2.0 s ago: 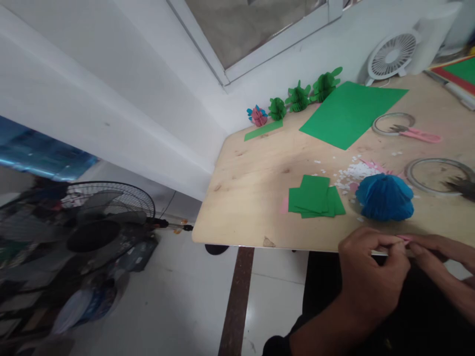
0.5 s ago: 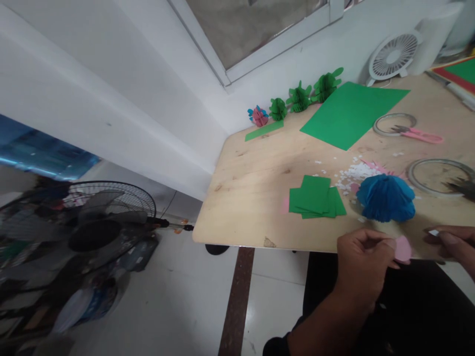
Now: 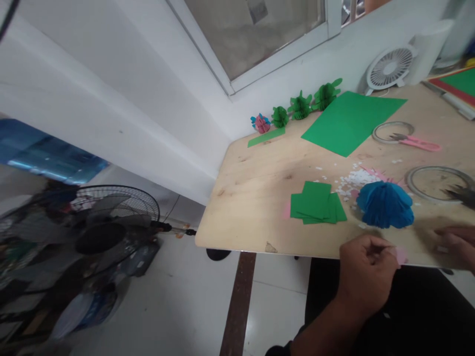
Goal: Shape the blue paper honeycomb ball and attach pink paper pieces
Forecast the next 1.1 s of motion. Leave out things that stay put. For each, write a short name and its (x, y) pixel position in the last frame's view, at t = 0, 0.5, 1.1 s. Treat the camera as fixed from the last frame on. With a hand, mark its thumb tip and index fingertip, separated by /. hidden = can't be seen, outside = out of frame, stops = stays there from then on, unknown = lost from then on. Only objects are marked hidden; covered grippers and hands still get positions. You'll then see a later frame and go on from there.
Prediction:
blue paper honeycomb ball: (384, 205) (384, 205) (374, 207)
small pink paper piece: (400, 255) (392, 248) (363, 234)
left hand: (397, 252)/(400, 254) (389, 250)/(401, 250) (359, 241)/(369, 243)

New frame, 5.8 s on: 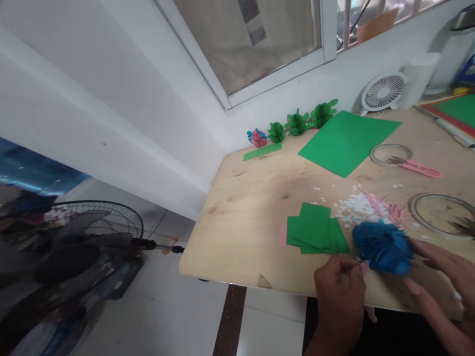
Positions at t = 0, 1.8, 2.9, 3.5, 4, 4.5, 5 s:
small pink paper piece: (364, 267) (356, 258) (357, 255) (357, 255) (358, 254) (354, 254) (353, 255)
left hand: (359, 266)/(363, 273) (352, 261)/(358, 260) (350, 258)/(357, 254) (352, 259)/(357, 253) (354, 259)/(360, 255) (349, 260)/(354, 258) (349, 260)/(356, 259)
right hand: (414, 284)/(417, 249) (400, 269)/(406, 234) (404, 268)/(410, 232) unknown

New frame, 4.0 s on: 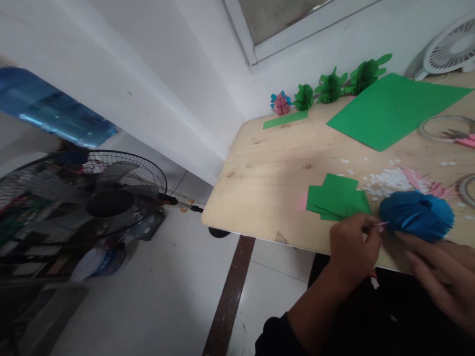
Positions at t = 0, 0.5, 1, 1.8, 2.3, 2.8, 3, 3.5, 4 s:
blue paper honeycomb ball: (416, 215) (415, 216) (421, 214) (424, 214) (429, 213) (430, 211) (430, 211) (427, 213) (426, 215)
small pink paper piece: (382, 225) (377, 225) (376, 227) (388, 227) (392, 227) (393, 227) (393, 226) (390, 224) hidden
left hand: (377, 229)/(384, 226) (370, 231)/(376, 229) (371, 230)/(378, 230) (382, 231)/(388, 228) (385, 231)/(392, 226) (386, 229)/(393, 225) (386, 227)/(394, 224) (379, 226)/(391, 223) (364, 228)/(377, 228)
right hand: (409, 264)/(395, 239) (413, 259)/(385, 230) (416, 263)/(394, 231) (413, 264)/(399, 238) (413, 264)/(401, 238) (417, 259)/(411, 228) (420, 259)/(415, 228) (420, 259)/(408, 237) (422, 262)/(399, 238)

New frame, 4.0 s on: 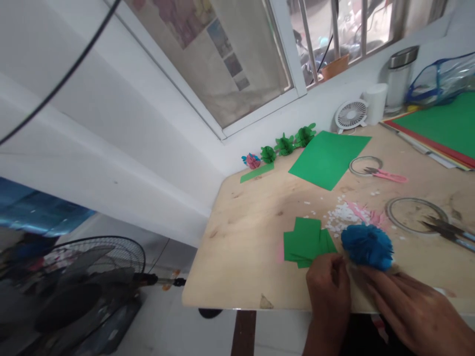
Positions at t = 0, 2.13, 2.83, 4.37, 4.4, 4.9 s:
small pink paper piece: hidden (342, 245) (340, 239) (354, 233) stops
left hand: (336, 267)/(345, 264) (335, 244)/(339, 242) (335, 239)/(333, 234) (349, 236)/(346, 226) stops

